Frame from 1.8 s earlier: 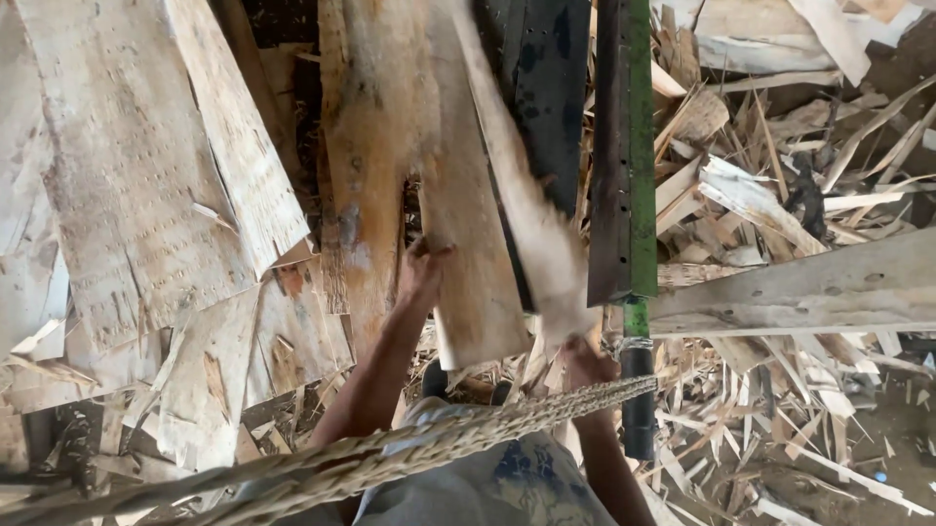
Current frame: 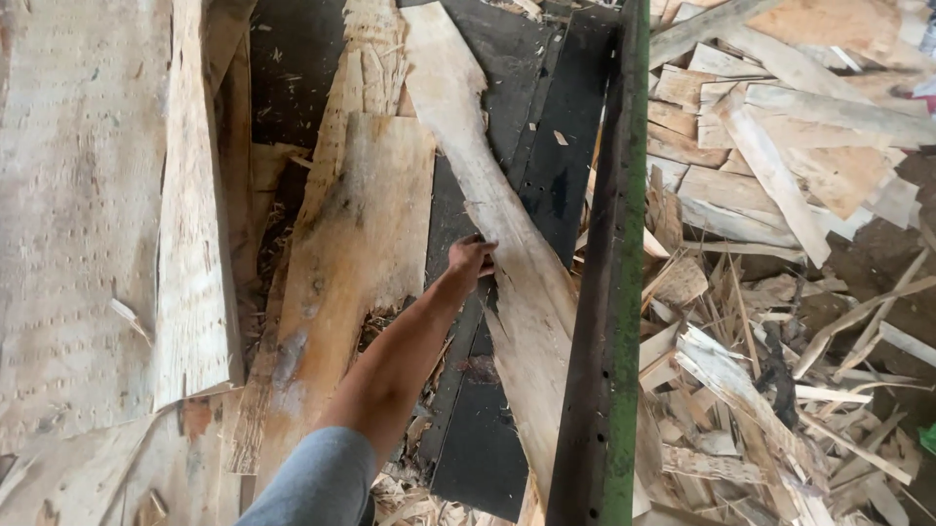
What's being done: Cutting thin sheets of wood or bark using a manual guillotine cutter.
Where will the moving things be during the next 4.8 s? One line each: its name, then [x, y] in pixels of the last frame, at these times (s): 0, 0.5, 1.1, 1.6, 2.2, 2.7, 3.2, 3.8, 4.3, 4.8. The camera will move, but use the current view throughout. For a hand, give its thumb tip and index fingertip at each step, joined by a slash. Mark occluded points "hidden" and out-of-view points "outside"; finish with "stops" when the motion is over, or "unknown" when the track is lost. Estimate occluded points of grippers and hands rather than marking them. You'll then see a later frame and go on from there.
green guillotine blade lever: [608, 307] [608, 307] [608, 307] [608, 307] [608, 307] [608, 307] [608, 307] [608, 307] [638, 274] [624, 267]
pale veneer sheet: [505, 248] [544, 192] [527, 201] [468, 194] [464, 182] [451, 167] [416, 190] [459, 277] [455, 264] [460, 268]
left hand: [494, 241]/[485, 234] [546, 217]/[531, 214] [525, 190]/[517, 188] [494, 260]/[496, 270] [479, 209]/[476, 211] [435, 160]/[433, 158] [388, 215]/[371, 200] [467, 303]/[472, 306] [444, 280]/[441, 280] [457, 296]/[457, 298]

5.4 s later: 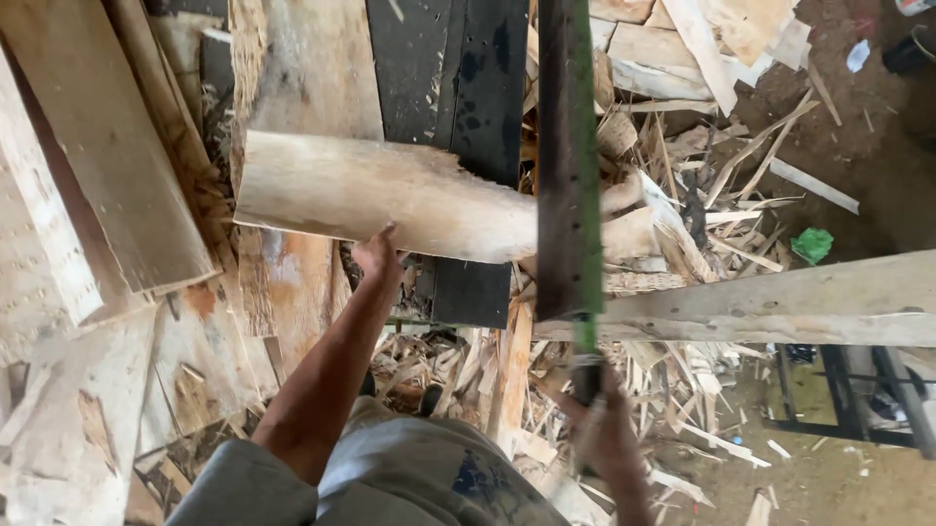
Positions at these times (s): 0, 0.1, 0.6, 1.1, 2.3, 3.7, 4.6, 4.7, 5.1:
green guillotine blade lever: [567, 153] [548, 177] [553, 157] [552, 148] [561, 153] [585, 164] [569, 160] [560, 161] [560, 161]
pale veneer sheet: [388, 193] [381, 192] [364, 203] [423, 197] [423, 186] [417, 181] stops
brownish veneer offcut with lengthwise crease: hidden [608, 232] [608, 232] [608, 232] [608, 232] [459, 221] [475, 272] [454, 316] [483, 352]
left hand: [393, 225]/[379, 234] [395, 224]/[377, 231] [374, 223]/[371, 223] [408, 264]/[392, 241] [419, 243]/[418, 213] [295, 211]/[297, 214] [429, 298]/[423, 270] [440, 331]/[433, 310] [394, 414]/[404, 404]
right hand: [553, 391]/[579, 357] [528, 383]/[542, 356] [539, 390]/[557, 376] [538, 385]/[556, 370] [541, 387]/[571, 346] [557, 384]/[579, 339] [603, 395]/[566, 356] [576, 378]/[551, 356] [515, 351]/[495, 349]

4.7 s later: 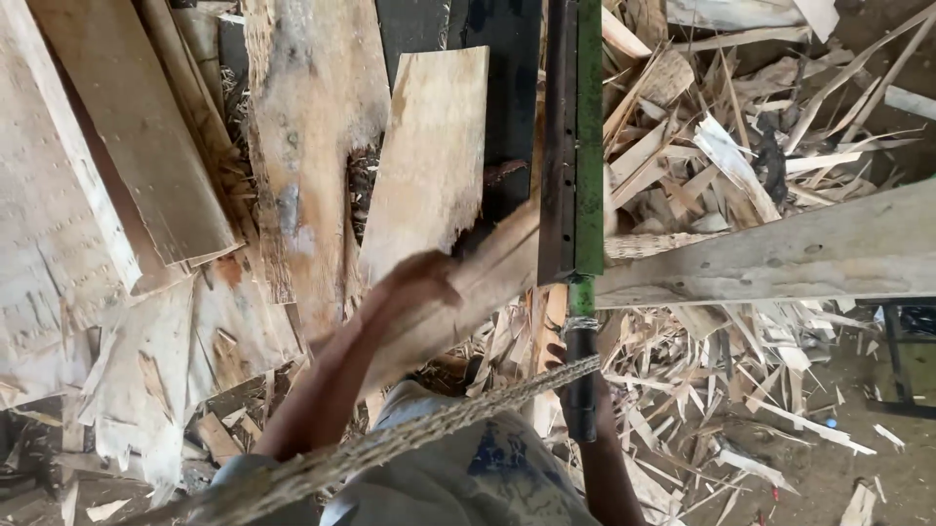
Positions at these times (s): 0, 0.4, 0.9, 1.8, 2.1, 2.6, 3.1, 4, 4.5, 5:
green guillotine blade lever: [572, 124] [572, 124] [572, 124] [572, 124] [572, 124] [572, 124] [572, 124] [572, 124] [572, 124] [524, 122]
pale veneer sheet: [429, 161] [429, 161] [429, 161] [429, 161] [429, 161] [413, 170] [355, 170] [387, 181] [483, 165] [483, 184]
brownish veneer offcut with lengthwise crease: [461, 292] [492, 331] [361, 422] [71, 180] [136, 196] stops
left hand: [451, 308]/[447, 287] [400, 387]/[411, 378] [272, 492]/[286, 489] [86, 337]/[66, 310] [342, 300]/[305, 260] [382, 272]/[355, 253] [295, 275]/[279, 279] [359, 298]/[362, 284] [447, 233]/[446, 224] [449, 261]/[455, 252]
right hand: [594, 363]/[571, 340] [533, 333]/[513, 331] [469, 338]/[444, 346] [313, 371]/[338, 326] [487, 394]/[483, 372] [529, 375]/[527, 356] [444, 314]/[464, 278] [487, 339]/[485, 323] [578, 352]/[574, 323] [507, 373]/[559, 321]

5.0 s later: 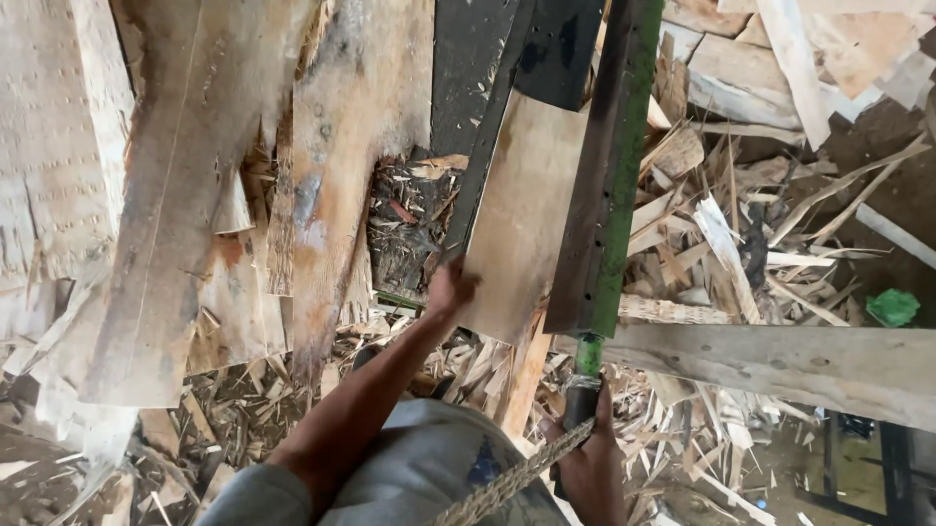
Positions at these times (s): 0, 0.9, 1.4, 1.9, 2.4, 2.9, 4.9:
green guillotine blade lever: [604, 175] [594, 177] [593, 182] [592, 186] [597, 185] [591, 197] [690, 214]
pale veneer sheet: [524, 212] [524, 232] [534, 226] [519, 212] [538, 181] [540, 177] hidden
left hand: [476, 283]/[482, 275] [484, 298]/[485, 285] [482, 306]/[483, 286] [472, 285]/[480, 284] [489, 244]/[481, 226] [491, 240]/[487, 222] outside
right hand: [546, 423]/[601, 374] [547, 419]/[599, 368] [549, 419]/[602, 372] [552, 417]/[608, 368] [556, 415]/[605, 372] [541, 408]/[572, 380] [480, 396]/[474, 377]

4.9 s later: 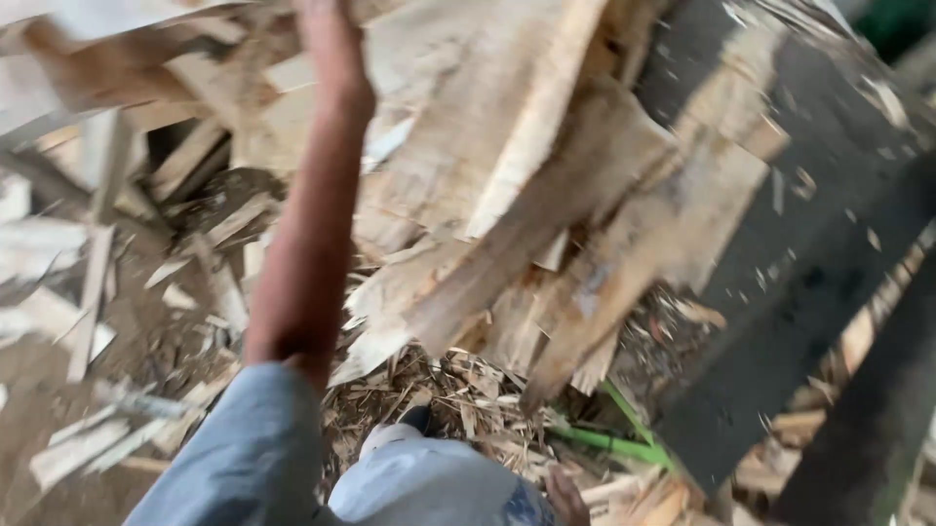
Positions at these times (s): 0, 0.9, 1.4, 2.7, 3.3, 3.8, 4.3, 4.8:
green guillotine blade lever: [870, 424] [870, 424] [870, 424] [870, 424] [870, 424] [870, 424] [870, 424] [848, 407]
orange-stained notched veneer sheet: [665, 234] [683, 294] [681, 272] [756, 393] [728, 374] [711, 345] [596, 254] [581, 247]
left hand: outside [517, 403]/[527, 389] [513, 408]/[521, 395] [608, 476]/[604, 479] [629, 356]/[621, 346] [654, 318]/[648, 324] [577, 285]/[573, 274] [573, 296]/[546, 289]
right hand: [551, 512]/[553, 492] [524, 407]/[572, 387] [573, 413]/[601, 396] outside/[626, 516] outside outside outside outside

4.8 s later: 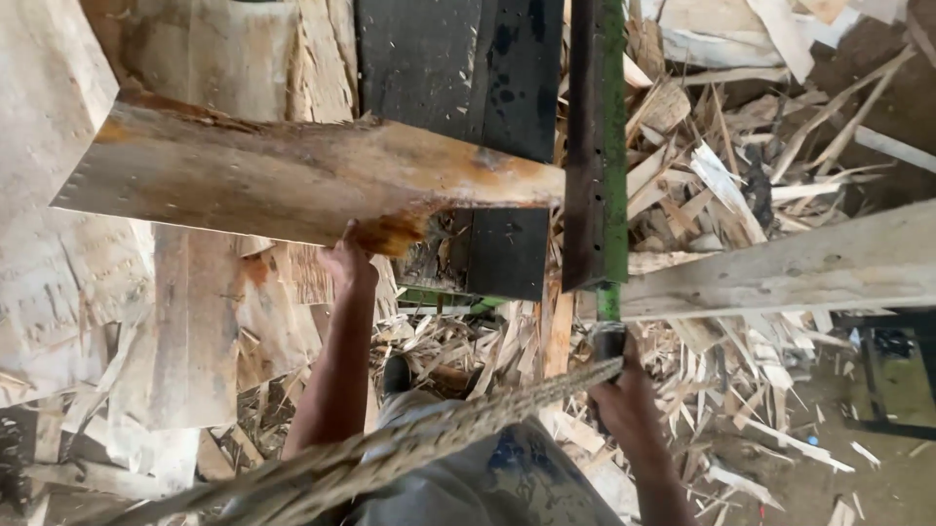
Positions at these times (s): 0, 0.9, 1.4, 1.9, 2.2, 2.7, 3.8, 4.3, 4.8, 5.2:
green guillotine blade lever: [597, 139] [567, 152] [590, 146] [587, 138] [594, 136] [585, 140] [597, 158] [614, 157] stops
orange-stained notched veneer sheet: [307, 175] [323, 198] [336, 140] [450, 174] [459, 170] [447, 148] [342, 108] [418, 158] [479, 230] [495, 220]
left hand: [353, 221]/[332, 234] [357, 232]/[341, 231] [351, 204]/[347, 187] [401, 210]/[394, 193] [409, 197]/[400, 188] [399, 177]/[397, 159] [309, 20]/[337, 36] [398, 42]/[430, 62] unknown
right hand: [584, 378]/[596, 345] [540, 372]/[553, 361] [585, 394]/[594, 374] [576, 375]/[585, 362] [582, 377]/[589, 364] [572, 385]/[584, 363] [583, 400]/[594, 382] [562, 370]/[590, 330] [532, 420]/[528, 406] [542, 364]/[532, 358]

